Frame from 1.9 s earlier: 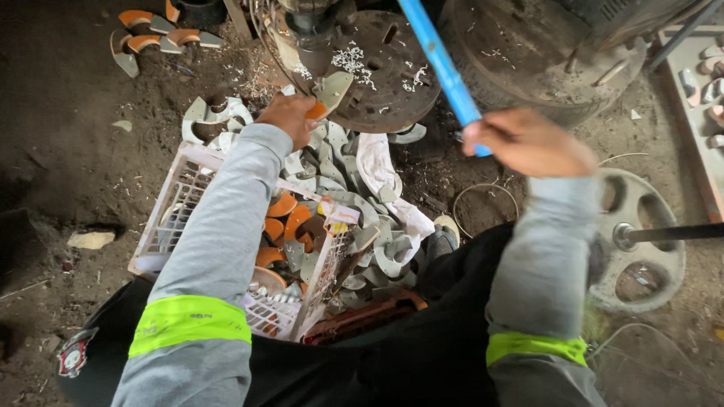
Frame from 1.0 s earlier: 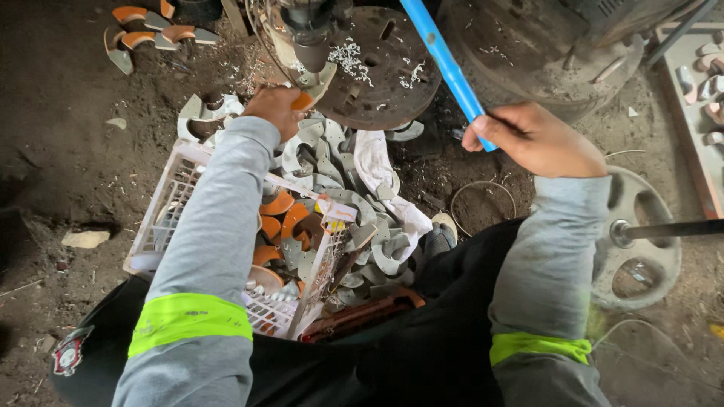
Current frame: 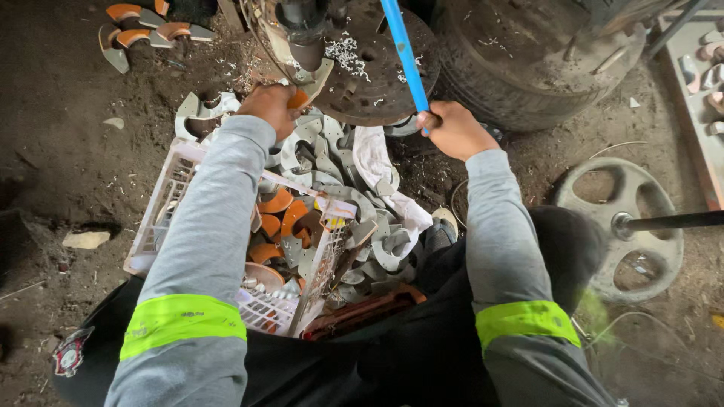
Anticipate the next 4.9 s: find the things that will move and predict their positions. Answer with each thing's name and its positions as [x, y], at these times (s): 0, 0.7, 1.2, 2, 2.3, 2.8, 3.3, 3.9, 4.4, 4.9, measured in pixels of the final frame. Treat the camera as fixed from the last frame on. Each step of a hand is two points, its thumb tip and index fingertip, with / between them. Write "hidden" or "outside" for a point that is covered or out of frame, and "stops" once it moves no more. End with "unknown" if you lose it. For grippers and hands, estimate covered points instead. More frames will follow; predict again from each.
blue drill press lever: [406, 57] [445, 62] [424, 65] [455, 57] [410, 52] [458, 52] [460, 57] [462, 52] [436, 69] [449, 62]
curved orange and grey piece: [307, 90] [295, 103] [297, 106] [292, 104] [293, 105] [383, 238] [298, 101] [294, 99] [295, 93] [289, 101]
left hand: [297, 114]/[296, 94] [284, 129]/[283, 105] [284, 130]/[284, 103] [282, 129]/[281, 104] [282, 130]/[283, 102] [372, 230]/[388, 216] [289, 93]/[296, 99] [286, 91]/[296, 95] [283, 86]/[293, 89] [276, 97]/[284, 102]
right hand: [421, 119]/[425, 132] [477, 119]/[467, 132] [441, 123]/[438, 134] [487, 125]/[481, 138] [429, 121]/[434, 135] [494, 104]/[485, 128] [502, 112]/[488, 131] [498, 108]/[486, 132] [452, 129]/[446, 143] [491, 118]/[475, 133]

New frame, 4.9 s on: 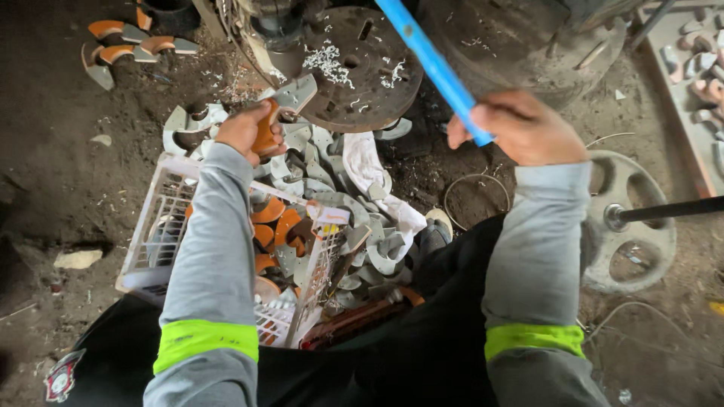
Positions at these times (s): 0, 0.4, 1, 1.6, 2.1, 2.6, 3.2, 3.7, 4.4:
blue drill press lever: [433, 66] [419, 66] [422, 68] [416, 71] [438, 63] [438, 67] [448, 77] [455, 73] [433, 63]
curved orange and grey piece: [278, 109] [271, 117] [271, 115] [273, 116] [271, 155] [295, 187] [31, 250] hidden hidden
left hand: [265, 105]/[273, 109] [261, 111]/[267, 113] [259, 111]/[267, 112] [262, 111]/[271, 113] [267, 142]/[268, 130] [298, 160]/[289, 183] [145, 238]/[145, 249] unknown
right hand: [476, 119]/[462, 135] [452, 128]/[443, 139] [457, 128]/[446, 139] [442, 130]/[434, 140] [483, 112]/[474, 136] [473, 115]/[461, 136] [473, 112]/[458, 129] [477, 105]/[459, 116] [471, 119]/[456, 137]

